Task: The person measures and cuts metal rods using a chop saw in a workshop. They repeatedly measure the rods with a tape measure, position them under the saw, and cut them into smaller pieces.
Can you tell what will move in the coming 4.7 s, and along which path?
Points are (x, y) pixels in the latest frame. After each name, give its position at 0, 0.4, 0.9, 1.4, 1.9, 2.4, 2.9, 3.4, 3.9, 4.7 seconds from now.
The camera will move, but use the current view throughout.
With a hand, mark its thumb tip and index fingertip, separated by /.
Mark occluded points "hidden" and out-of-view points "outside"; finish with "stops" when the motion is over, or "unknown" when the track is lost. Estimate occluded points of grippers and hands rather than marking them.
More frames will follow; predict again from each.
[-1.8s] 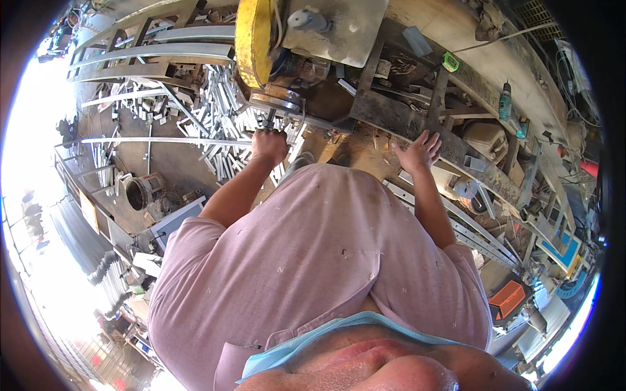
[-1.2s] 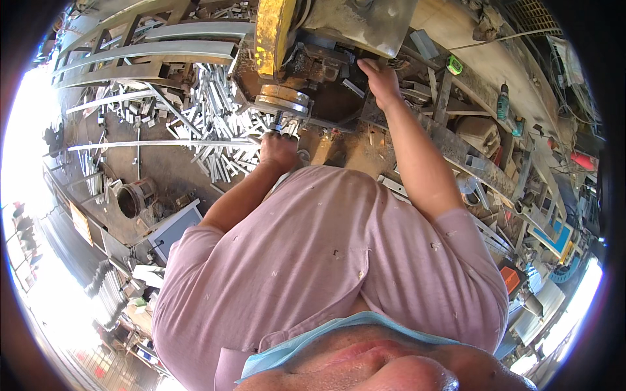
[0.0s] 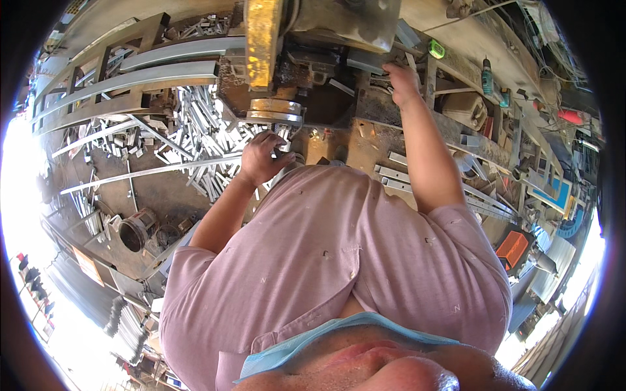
short square metal tube piece: (366, 62) (368, 95) (393, 104) (388, 104) (378, 105) (386, 107) (386, 107) (386, 107) hidden hidden
long square metal tube: (182, 50) (182, 50) (182, 50) (182, 50) (182, 50) (182, 50) (182, 50) (186, 45) (199, 45) (210, 43)
left hand: (292, 154)/(283, 145) (367, 119)/(353, 96) (394, 119)/(385, 93) (385, 101)/(376, 90) (353, 98)/(352, 97) (295, 140)/(289, 133) (181, 68)/(178, 62) (183, 50)/(189, 42) (213, 46)/(209, 37) (211, 50)/(210, 37)
right hand: (381, 65)/(382, 64) (389, 105)/(382, 105) (397, 120)/(402, 91) (410, 102)/(390, 103) (403, 117)/(388, 104) (396, 112)/(397, 112) (402, 116)/(400, 116) (404, 113)/(400, 115) (359, 65)/(358, 69) (317, 59)/(320, 61)

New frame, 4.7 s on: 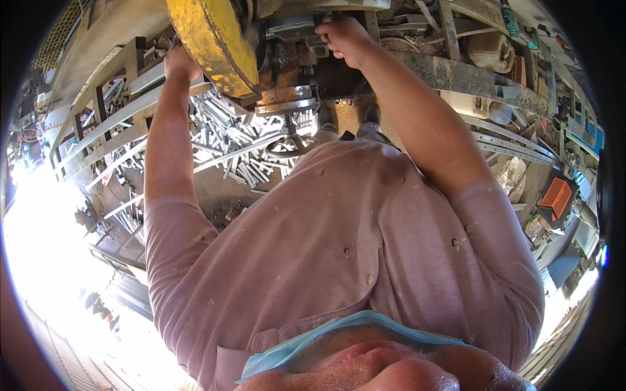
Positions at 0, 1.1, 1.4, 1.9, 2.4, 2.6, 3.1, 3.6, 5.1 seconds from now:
long square metal tube: (179, 64) (174, 63) (175, 63) (175, 64) (171, 64) (173, 66) (172, 70) (171, 70) (167, 75)
left hand: (199, 54)/(194, 41) (194, 56)/(184, 49) (193, 55)/(183, 48) (194, 54)/(183, 46) (244, 128)/(239, 127) (287, 138)/(275, 126) (318, 146)/(310, 141) (321, 143)/(311, 144) (312, 143)/(300, 147)
right hand: (313, 30)/(317, 31) (309, 45)/(305, 25) (310, 47)/(306, 24) (311, 48)/(307, 24) (316, 47)/(311, 24) (317, 46)/(313, 24) (317, 45)/(314, 23) (316, 42)/(314, 22) (436, 91)/(441, 76)

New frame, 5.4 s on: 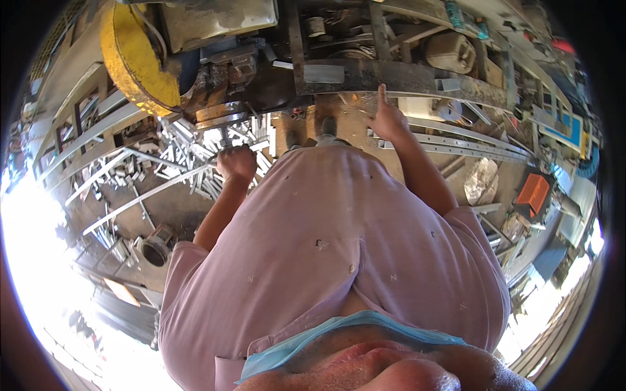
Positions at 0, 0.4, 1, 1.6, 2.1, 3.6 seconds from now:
short square metal tube piece: (324, 73) (324, 73) (324, 73) (324, 73) (324, 73) (333, 94)
green tape measure: outside outside outside outside outside (356, 77)
left hand: (254, 153)/(245, 158) (253, 153)/(251, 151) (252, 149)/(250, 149) (252, 152)/(244, 156) (278, 142)/(263, 130) (343, 103)/(337, 82)
right hand: (367, 120)/(387, 84) (366, 118)/(391, 82) (365, 117)/(391, 82) (375, 69)/(388, 60) outside (354, 85)/(334, 63)

